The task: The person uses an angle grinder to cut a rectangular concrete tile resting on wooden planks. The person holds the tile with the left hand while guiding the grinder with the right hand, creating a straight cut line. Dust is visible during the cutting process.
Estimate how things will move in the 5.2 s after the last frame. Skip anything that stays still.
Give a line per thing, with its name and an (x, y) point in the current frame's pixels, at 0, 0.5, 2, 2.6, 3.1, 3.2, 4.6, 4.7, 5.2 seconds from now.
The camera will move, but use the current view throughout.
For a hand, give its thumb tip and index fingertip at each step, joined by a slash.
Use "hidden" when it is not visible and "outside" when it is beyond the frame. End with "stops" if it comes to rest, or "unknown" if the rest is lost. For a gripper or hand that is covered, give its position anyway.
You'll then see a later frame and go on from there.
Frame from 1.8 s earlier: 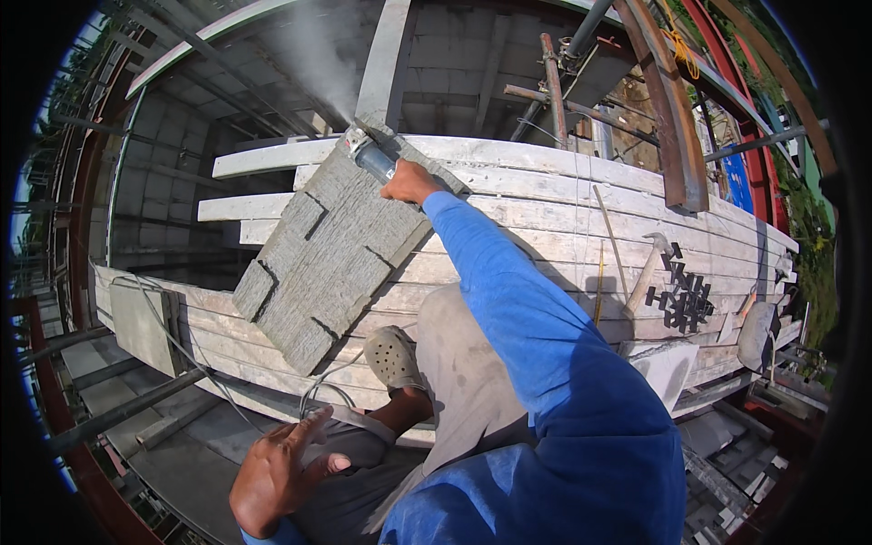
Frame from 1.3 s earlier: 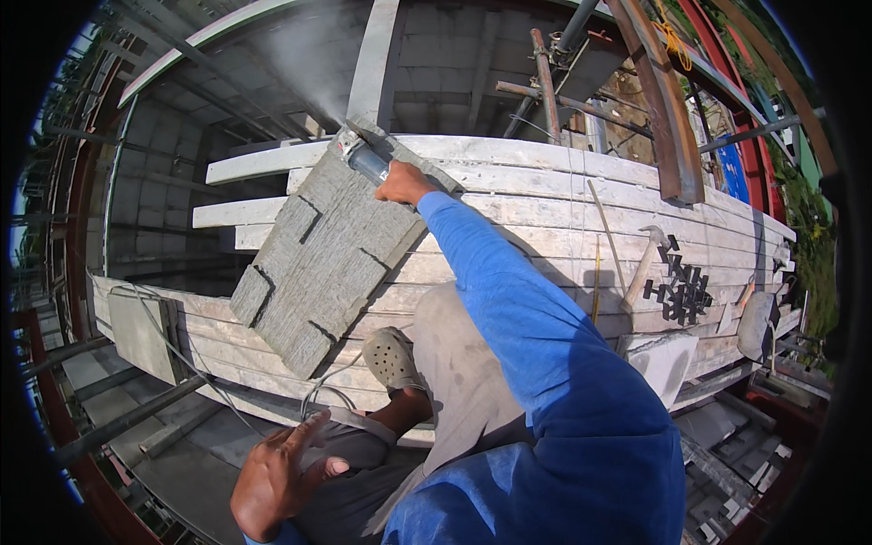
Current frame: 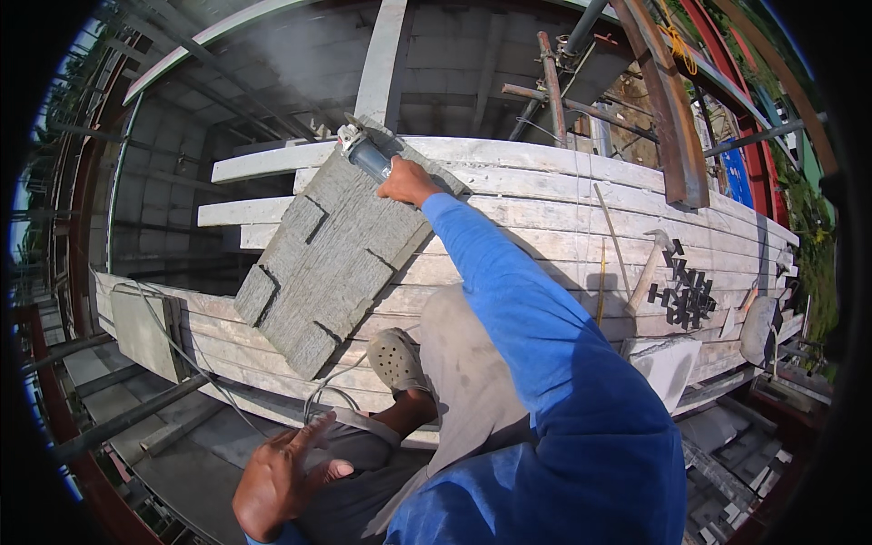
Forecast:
angle grinder: (367, 155) (348, 157) (348, 151) (349, 153) (349, 153) (350, 152) (355, 155) stops
right hand: (382, 193)/(396, 170) (364, 192)/(380, 169) (361, 186)/(375, 164) (364, 188)/(377, 166) (363, 187)/(375, 168) (363, 187)/(376, 169) (368, 191)/(382, 173) stops

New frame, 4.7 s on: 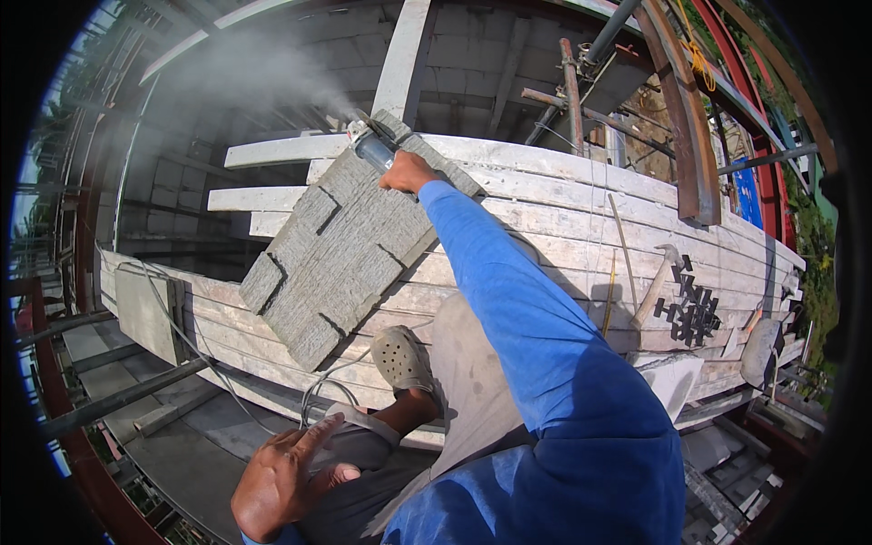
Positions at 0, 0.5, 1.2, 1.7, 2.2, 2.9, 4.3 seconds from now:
right hand: (384, 185)/(399, 168) (388, 188)/(402, 170) (391, 191)/(406, 173) (394, 193)/(408, 174) (395, 195)/(409, 176) (399, 197)/(412, 177) (404, 195)/(418, 172)

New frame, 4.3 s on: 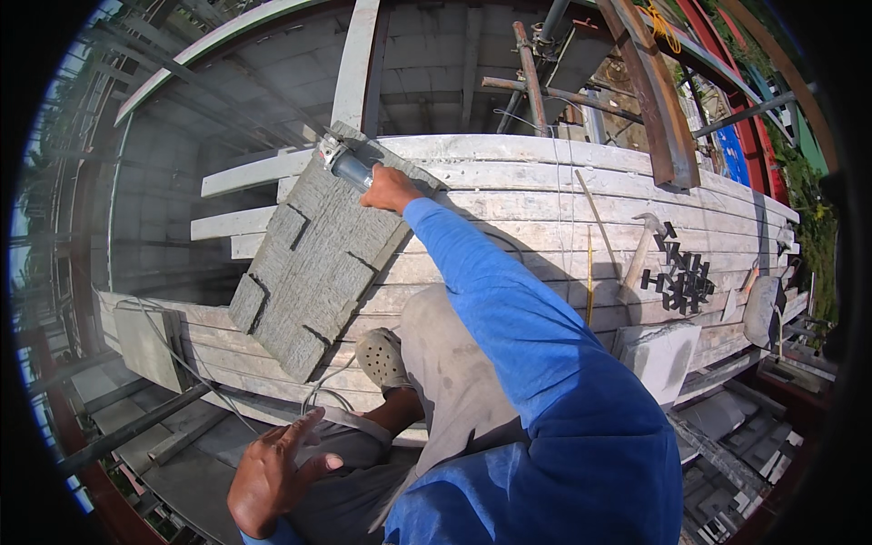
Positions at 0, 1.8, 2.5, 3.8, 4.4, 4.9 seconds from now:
angle grinder: (346, 165) (324, 166) (325, 163) (327, 165) (335, 168) (336, 170)
left hand: (344, 464)/(313, 414) (340, 482)/(307, 427) (369, 493)/(335, 422) (382, 495)/(348, 418) (390, 499)/(355, 419) (391, 497)/(357, 414)
right hand: (366, 201)/(378, 177) (339, 199)/(353, 175) (341, 195)/(354, 173) (344, 198)/(357, 176) (350, 201)/(362, 179) (353, 203)/(365, 179)

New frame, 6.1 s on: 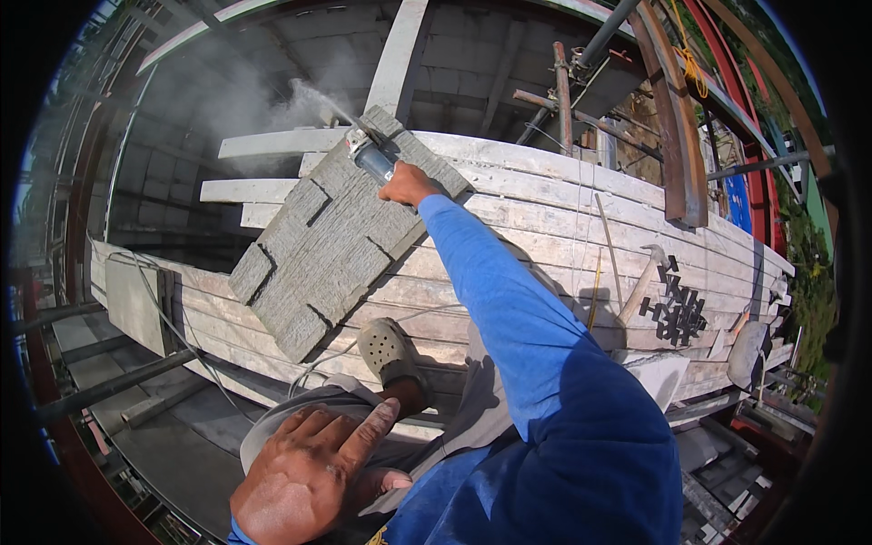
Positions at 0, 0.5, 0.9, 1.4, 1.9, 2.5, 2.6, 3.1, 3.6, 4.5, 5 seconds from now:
angle grinder: (371, 158) (372, 160) (372, 161) (353, 151) (354, 151) (351, 149) (352, 149) (356, 150) (356, 153) (359, 155) (362, 160)
left hand: (426, 474)/(390, 390) (415, 485)/(386, 401) (418, 485)/(386, 402) (400, 477)/(367, 399) (390, 480)/(357, 400) (388, 476)/(353, 397) (392, 476)/(355, 397) (390, 480)/(354, 402) (395, 477)/(357, 399) (397, 491)/(367, 412) (407, 491)/(375, 412)
right hand: (383, 196)/(399, 174) (384, 197)/(400, 175) (386, 198)/(402, 175) (365, 188)/(383, 165) (363, 187)/(381, 163) (360, 184)/(377, 163) (360, 183)/(376, 163) (364, 186)/(380, 163) (365, 188)/(382, 165) (370, 190)/(385, 168) (372, 194)/(389, 170)

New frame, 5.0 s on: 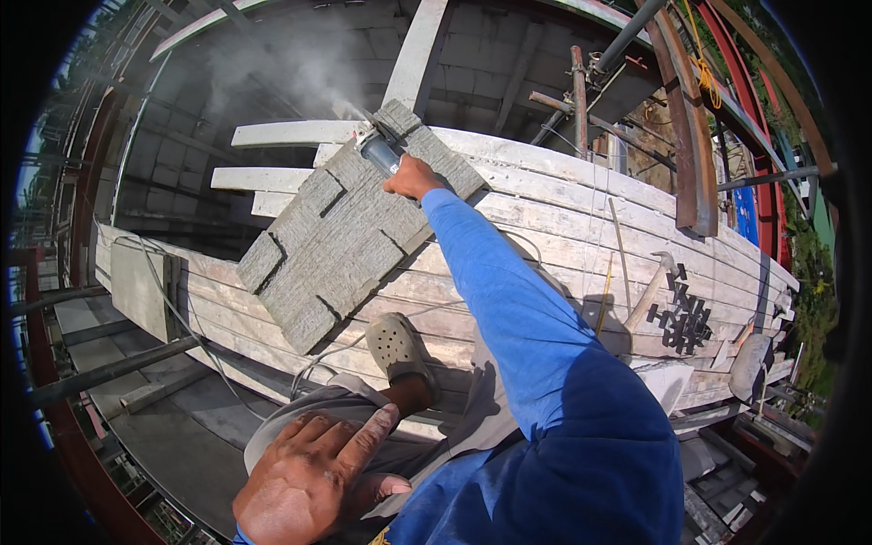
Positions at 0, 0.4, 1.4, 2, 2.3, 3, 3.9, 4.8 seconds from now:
angle grinder: (379, 153) (379, 153) (385, 157) (386, 157) (385, 159) (355, 152) (367, 145) (362, 141)
left hand: (420, 488)/(390, 406) (423, 488)/(392, 405) (433, 487)/(396, 403) (440, 493)/(405, 409) (426, 493)/(396, 413) (426, 495)/(399, 411) (398, 485)/(371, 402) (403, 491)/(377, 412)
right hand: (387, 188)/(405, 164) (388, 187)/(404, 166) (393, 193)/(410, 170) (397, 196)/(412, 175) (397, 197)/(413, 175) (370, 195)/(388, 166) (375, 182)/(393, 159) (370, 177)/(386, 157)

